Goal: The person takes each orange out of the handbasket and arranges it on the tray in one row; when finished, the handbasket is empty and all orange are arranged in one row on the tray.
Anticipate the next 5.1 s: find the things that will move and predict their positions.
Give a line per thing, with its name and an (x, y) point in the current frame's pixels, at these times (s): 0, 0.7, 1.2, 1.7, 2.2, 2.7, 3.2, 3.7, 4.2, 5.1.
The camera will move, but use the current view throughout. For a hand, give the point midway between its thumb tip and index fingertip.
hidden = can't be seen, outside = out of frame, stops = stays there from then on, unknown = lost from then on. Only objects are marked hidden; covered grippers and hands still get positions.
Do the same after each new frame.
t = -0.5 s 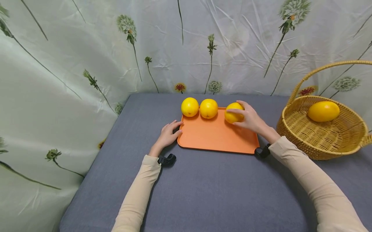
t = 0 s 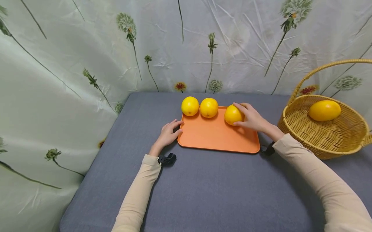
orange: (234, 115) (230, 111) (226, 109) stops
right hand: (234, 114) (229, 110) (225, 107) (226, 106) (236, 108) (253, 107) (275, 102) (299, 97) (322, 92) (335, 98)

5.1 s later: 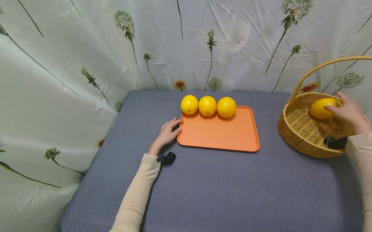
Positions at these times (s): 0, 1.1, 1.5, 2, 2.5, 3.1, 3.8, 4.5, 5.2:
orange: (324, 108) (315, 116) (312, 118) (314, 116) (314, 112) (307, 110) (293, 108) (269, 109) (251, 110)

